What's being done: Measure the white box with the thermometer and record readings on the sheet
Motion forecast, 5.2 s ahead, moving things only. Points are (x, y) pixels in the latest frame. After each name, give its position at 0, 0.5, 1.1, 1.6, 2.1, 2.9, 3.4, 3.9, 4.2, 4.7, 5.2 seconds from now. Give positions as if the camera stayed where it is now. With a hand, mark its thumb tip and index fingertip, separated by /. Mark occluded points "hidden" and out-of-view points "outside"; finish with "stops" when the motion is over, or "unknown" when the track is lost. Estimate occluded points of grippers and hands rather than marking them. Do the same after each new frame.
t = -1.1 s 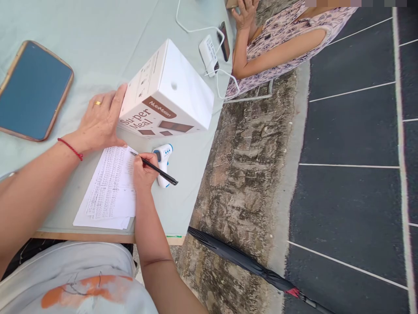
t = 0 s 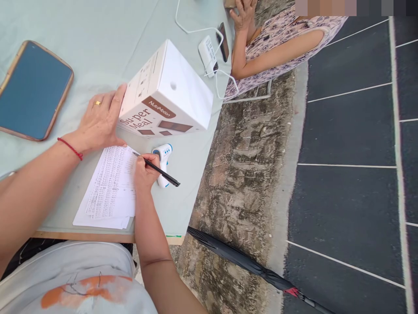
white Su-per Meal box: (165, 95) (165, 95) (164, 87) (161, 86) (162, 86) (163, 82) (164, 83) (163, 85) (164, 87) (168, 90) (164, 104)
white and blue infrared thermometer: (163, 162) (163, 162) (163, 162) (161, 160) (157, 147) (150, 142) (169, 164) (176, 165) (162, 160) (162, 164) (162, 164)
black pen: (158, 170) (157, 170) (114, 190) (95, 187) (95, 187) (95, 187) (95, 187) (95, 187) (95, 187) (95, 187) (167, 180)
left hand: (139, 150)/(125, 89) (137, 132)/(126, 87) (134, 119)/(123, 82) (126, 107)/(125, 89) (127, 108)/(126, 90) (128, 110)/(125, 90) (129, 109)/(125, 91) (133, 111)/(125, 91) (133, 115)/(126, 92) (135, 119)/(129, 93) (137, 145)/(130, 94)
right hand: (141, 157)/(141, 160) (141, 157)/(140, 160) (128, 177)/(121, 174) (153, 167)/(164, 162) (161, 156)/(145, 150) (148, 151)/(139, 153) (158, 170)/(156, 164) (164, 171)/(166, 166) (156, 163)/(167, 161) (110, 185)/(108, 183) (149, 166)/(149, 164)

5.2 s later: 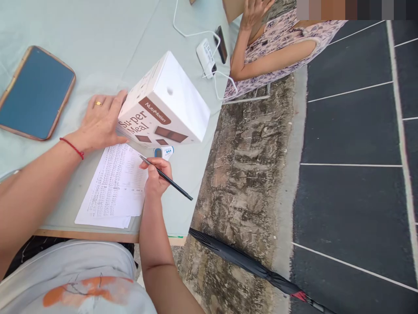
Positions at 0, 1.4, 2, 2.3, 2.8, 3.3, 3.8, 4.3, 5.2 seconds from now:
white Su-per Meal box: (163, 104) (165, 104) (165, 104) (165, 104) (165, 104) (165, 104) (165, 104) (165, 104) (162, 86)
black pen: (167, 178) (153, 169) (154, 169) (154, 170) (156, 171) (154, 170) (154, 170) (155, 170) (108, 169)
left hand: (138, 145)/(130, 95) (140, 149)/(129, 93) (140, 149)/(127, 92) (140, 150)/(127, 92) (141, 151)/(127, 93) (141, 147)/(128, 93) (139, 150)/(127, 93) (141, 140)/(127, 91) (135, 113)/(121, 83)
right hand: (149, 164)/(149, 163) (135, 157)/(132, 158) (135, 157)/(133, 158) (136, 157)/(133, 158) (138, 157)/(136, 158) (137, 157)/(135, 158) (138, 157)/(135, 158) (138, 157)/(136, 159) (125, 176)/(125, 169)

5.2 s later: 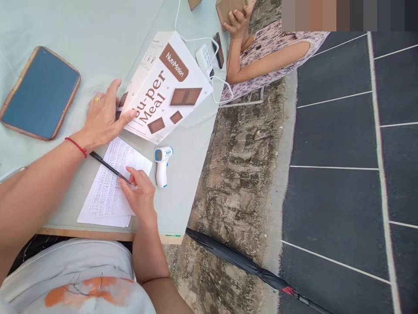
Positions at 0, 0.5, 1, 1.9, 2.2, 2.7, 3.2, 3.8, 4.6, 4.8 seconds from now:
white Su-per Meal box: (167, 89) (167, 89) (167, 88) (169, 92) (170, 92) (170, 94) (170, 96) (170, 109) stops
white and blue infrared thermometer: (162, 164) (170, 161) (188, 168) (156, 146) (155, 146) (155, 147) (161, 166) (165, 163) stops
black pen: (111, 168) (113, 163) (113, 163) (113, 163) (113, 163) (113, 163) (113, 163) (113, 163) (120, 165) (178, 185)
left hand: (140, 114)/(125, 84) (138, 115)/(127, 88) (139, 113)/(129, 93) (142, 122)/(138, 99) (141, 123)/(137, 99) (139, 122)/(138, 99) (141, 123)/(138, 100) (137, 132)/(138, 102) (140, 133)/(137, 105) (140, 141)/(137, 103)
right hand: (127, 176)/(127, 169) (160, 166)/(173, 159) (172, 167)/(173, 166) (146, 151)/(143, 146) (145, 151)/(142, 148) (142, 151)/(141, 151) (148, 174)/(147, 172) (157, 167)/(167, 164) (133, 173)/(130, 172) (155, 172)/(157, 176)

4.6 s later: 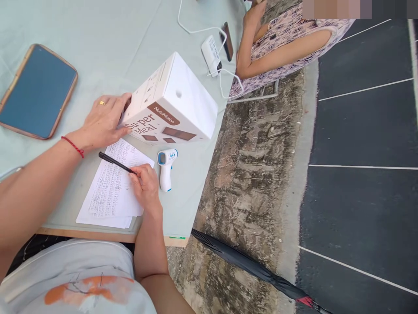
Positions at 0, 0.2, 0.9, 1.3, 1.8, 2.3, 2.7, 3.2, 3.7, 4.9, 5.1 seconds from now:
white Su-per Meal box: (170, 104) (170, 104) (170, 104) (170, 104) (170, 104) (170, 104) (170, 104) (170, 104) (170, 104) (169, 92) (168, 92)
black pen: (119, 165) (178, 186) (157, 171) (154, 171) (154, 171) (155, 171) (157, 172) (155, 171) (156, 171) (105, 179) (103, 177)
left hand: (138, 131)/(135, 102) (139, 139)/(135, 100) (137, 148)/(132, 93) (137, 146)/(132, 94) (138, 147)/(133, 93) (140, 147)/(132, 93) (138, 147)/(134, 94) (139, 147)/(132, 94) (138, 143)/(133, 95) (138, 122)/(135, 92) (137, 123)/(136, 92)
right hand: (132, 173)/(130, 172) (155, 172)/(157, 176) (138, 158)/(135, 158) (136, 158)/(133, 158) (136, 158)/(133, 159) (136, 158)/(134, 158) (138, 158)/(136, 158) (138, 158)/(135, 158) (139, 158)/(137, 158) (128, 176)/(121, 172) (133, 172)/(134, 163)

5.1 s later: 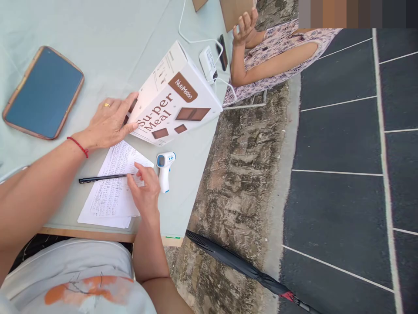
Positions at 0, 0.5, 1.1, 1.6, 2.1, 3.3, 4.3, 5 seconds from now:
white Su-per Meal box: (172, 99) (173, 99) (173, 99) (174, 96) (175, 95) (174, 97) (173, 114) (173, 114)
white and blue infrared thermometer: (165, 169) (179, 168) (181, 164) (161, 150) (160, 151) (189, 163) (166, 171) (166, 171)
black pen: (106, 177) (106, 180) (106, 180) (106, 180) (106, 180) (106, 180) (112, 176) (158, 173)
left hand: (141, 126)/(141, 96) (141, 126)/(141, 97) (140, 126)/(141, 98) (140, 121)/(141, 97) (140, 121)/(141, 98) (142, 123)/(139, 99) (135, 151)/(140, 100) (143, 154)/(138, 99)
right hand: (135, 172)/(135, 164) (165, 169)/(183, 165) (173, 173)/(174, 171) (153, 163)/(150, 163) (153, 162)/(145, 162) (174, 172)/(173, 169) (132, 179)/(129, 180) (139, 160)/(135, 161)

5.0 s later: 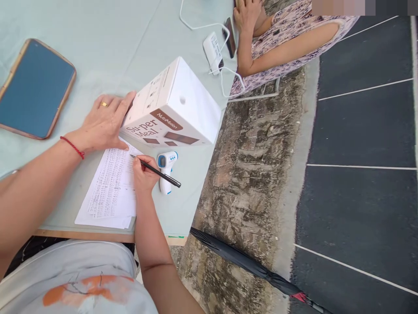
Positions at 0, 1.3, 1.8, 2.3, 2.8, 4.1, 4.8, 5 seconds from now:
black pen: (157, 172) (156, 171) (156, 171) (156, 171) (156, 171) (157, 172) (158, 173) (161, 182)
left hand: (140, 153)/(134, 94) (140, 152)/(134, 94) (140, 153)/(135, 95) (141, 152)/(133, 94) (141, 153)/(133, 94) (139, 152)/(134, 94) (140, 152)/(134, 94) (137, 142)/(135, 96)
right hand: (137, 158)/(134, 160) (137, 158)/(134, 160) (136, 158)/(133, 160) (136, 159)/(134, 159) (136, 159)/(133, 161) (138, 159)/(136, 160) (140, 160)/(138, 161) (145, 162)/(142, 159)

